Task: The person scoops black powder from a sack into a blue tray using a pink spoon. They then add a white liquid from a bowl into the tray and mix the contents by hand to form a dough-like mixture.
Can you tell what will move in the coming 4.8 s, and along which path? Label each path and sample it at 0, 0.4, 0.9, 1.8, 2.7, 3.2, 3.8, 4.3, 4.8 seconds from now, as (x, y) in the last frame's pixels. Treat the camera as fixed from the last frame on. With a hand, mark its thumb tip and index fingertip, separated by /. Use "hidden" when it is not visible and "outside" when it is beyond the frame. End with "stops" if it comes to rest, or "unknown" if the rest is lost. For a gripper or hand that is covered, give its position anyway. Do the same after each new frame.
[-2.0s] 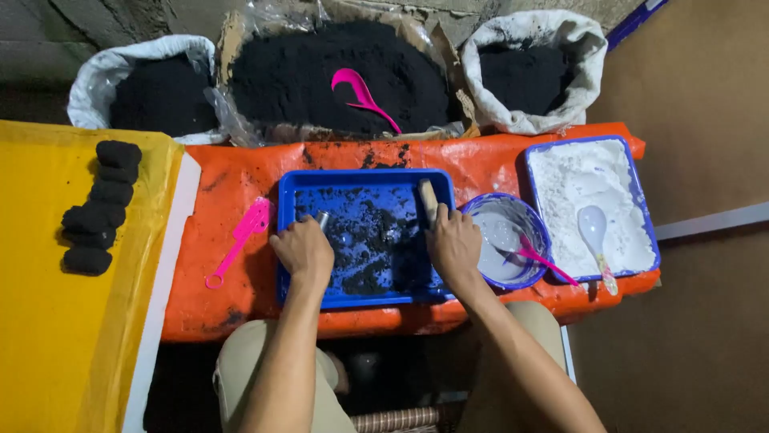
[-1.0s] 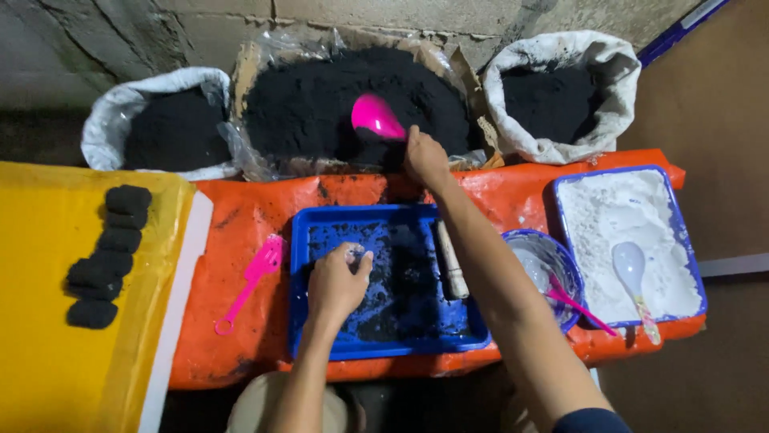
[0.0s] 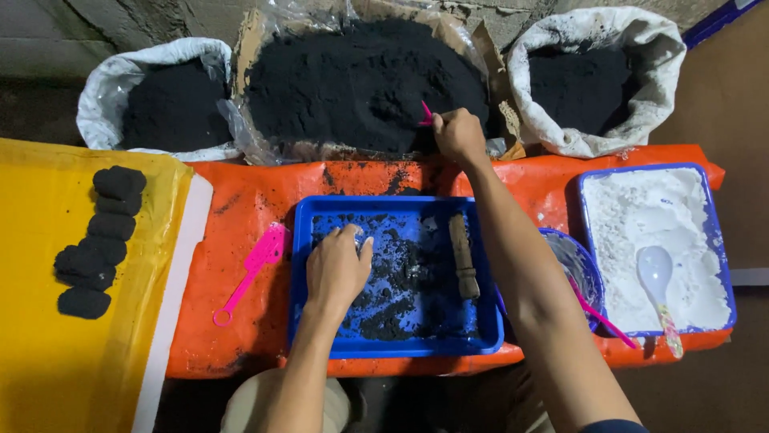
pink plastic soup spoon: (430, 120) (435, 118) (434, 95) (419, 122) (433, 144) (438, 286) (453, 77) (412, 69) (416, 89)
left hand: (367, 241)/(358, 234) (370, 243)/(358, 232) (370, 244)/(357, 235) (370, 244)/(356, 232) (346, 239)/(332, 233) (339, 243)/(323, 240) (347, 242)/(330, 235) (355, 241)/(338, 233) (357, 242)/(339, 234)
right hand: (436, 115)/(436, 136) (442, 120)/(438, 124) (445, 110)/(447, 114) (426, 123)/(426, 130) (448, 148)/(452, 168) (461, 293)/(449, 278) (467, 87)/(470, 82) (426, 74)/(428, 86) (425, 89)/(422, 92)

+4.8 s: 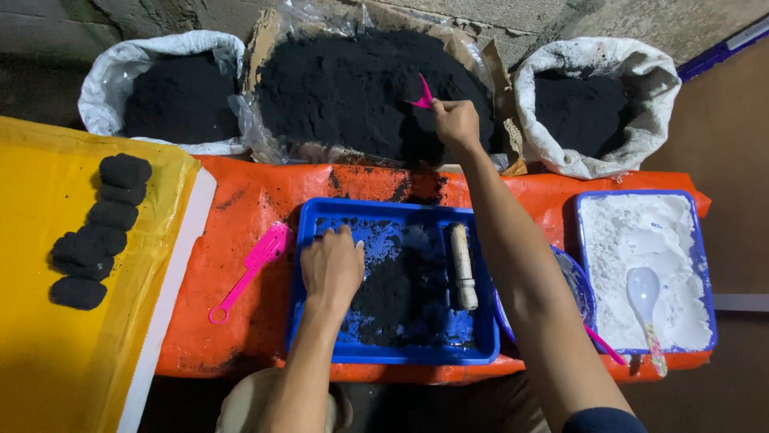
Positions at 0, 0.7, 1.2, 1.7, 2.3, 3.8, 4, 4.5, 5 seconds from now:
pink plastic soup spoon: (427, 101) (441, 253) (445, 267) (486, 84) (428, 101) (434, 293) (456, 245) (493, 101) (439, 117)
right hand: (434, 101)/(430, 105) (454, 263)/(453, 268) (464, 295)/(462, 275) (495, 92)/(503, 100) (433, 104)/(431, 108) (453, 311)/(449, 303) (476, 267)/(475, 255) (507, 107)/(507, 113) (443, 119)/(440, 123)

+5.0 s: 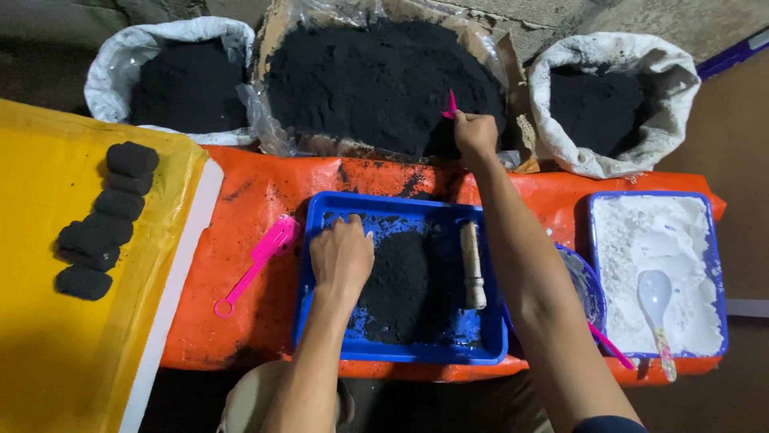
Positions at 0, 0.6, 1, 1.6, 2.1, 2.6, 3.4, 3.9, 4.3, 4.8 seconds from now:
pink plastic soup spoon: (453, 112) (462, 168) (458, 283) (454, 278) (498, 150) (419, 118) (458, 152) (472, 280) (463, 299) (441, 119)
left hand: (370, 236)/(352, 224) (367, 237)/(348, 224) (364, 240)/(343, 229) (359, 234)/(339, 227) (358, 235)/(341, 227) (366, 235)/(346, 225) (366, 235)/(348, 228) (367, 243)/(347, 233) (365, 261)/(348, 253) (365, 253)/(349, 246)
right hand: (457, 114)/(454, 118) (473, 177)/(475, 200) (477, 302)/(472, 290) (473, 297)/(472, 289) (513, 165)/(512, 163) (427, 120)/(422, 130) (457, 154)/(451, 168) (485, 300)/(483, 287) (474, 312)/(473, 306) (454, 127)/(444, 131)

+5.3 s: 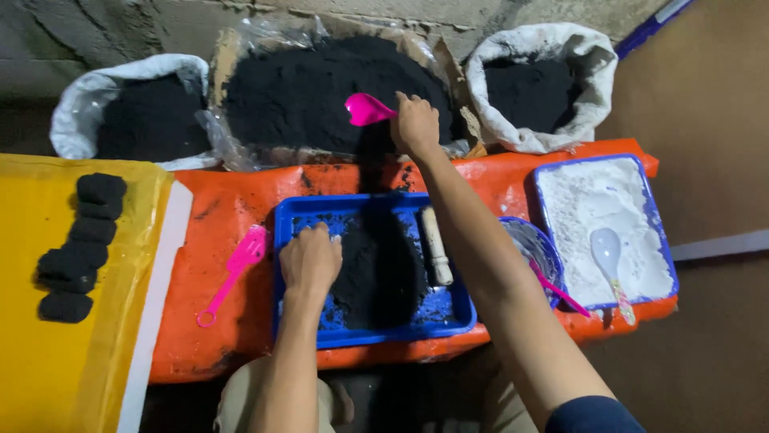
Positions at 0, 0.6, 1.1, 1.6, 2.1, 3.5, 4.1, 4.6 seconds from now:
pink ladle coated in white paste: (542, 280) (546, 277) (545, 270) (545, 254) (543, 238) (532, 275) (576, 275) (581, 275)
left hand: (338, 240)/(322, 236) (385, 270)/(371, 266) (486, 278)/(469, 264) (473, 239)/(464, 232) (507, 250)/(501, 244) (502, 249)/(487, 250) (512, 304)/(497, 302) (422, 285)/(432, 291)
right hand: (405, 114)/(396, 94) (581, 303)/(576, 288) (573, 287)/(578, 290) (578, 266)/(581, 269) (582, 255)/(583, 261) (553, 295)/(549, 291) (597, 298)/(594, 292) (597, 295)/(597, 295)

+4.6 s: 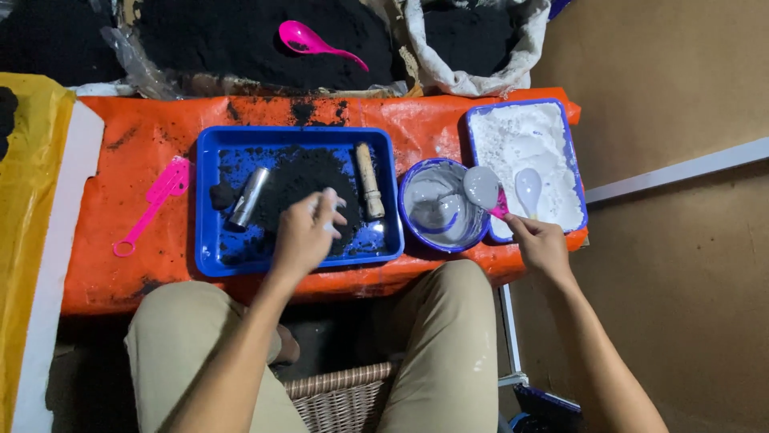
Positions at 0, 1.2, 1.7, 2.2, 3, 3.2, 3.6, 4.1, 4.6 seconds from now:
pink ladle coated in white paste: (499, 207) (344, 200) (338, 190) (339, 184) (328, 188) (328, 189) (335, 194) (336, 196) (340, 199)
left hand: (330, 195)/(344, 206) (192, 151)/(225, 158) (235, 163)/(244, 169) (228, 160)/(239, 170) (262, 185)/(261, 185) (263, 192)/(258, 186) (263, 196)/(254, 189) (268, 195)/(248, 175) (328, 206)/(272, 135)
right hand: (503, 216)/(505, 219) (350, 210)/(353, 204) (345, 199)/(348, 191) (351, 195)/(355, 190) (346, 199)/(347, 195) (346, 202)/(349, 198) (355, 205)/(358, 211) (350, 209)/(356, 213) (344, 210)/(352, 218)

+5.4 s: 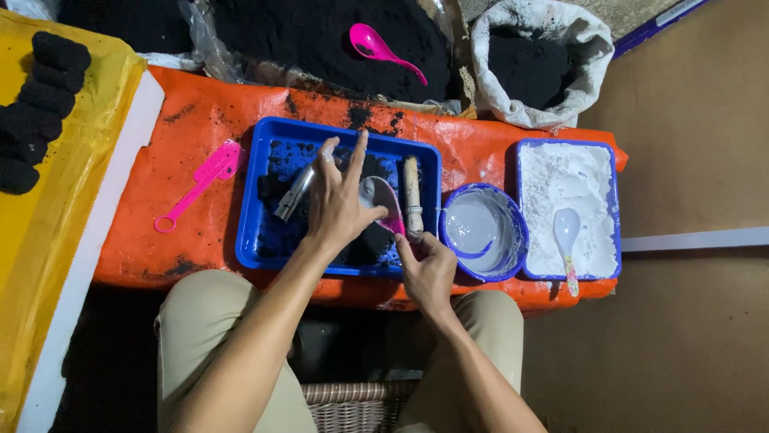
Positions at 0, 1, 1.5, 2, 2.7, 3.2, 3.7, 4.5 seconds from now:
pink ladle coated in white paste: (395, 223) (407, 215) (403, 221) (423, 217) (414, 217) (506, 224) (514, 237) (481, 251)
left hand: (382, 213)/(364, 132) (369, 196)/(346, 141) (378, 202)/(368, 153) (358, 186)/(347, 161) (353, 209)/(357, 184) (345, 211)/(341, 201) stops
right hand: (400, 238)/(405, 254) (409, 230)/(413, 242) (405, 234)/(411, 245) (430, 232)/(433, 249) (421, 229)/(425, 238) (513, 236)/(511, 251) (520, 250)/(523, 252) (488, 256)/(495, 263)

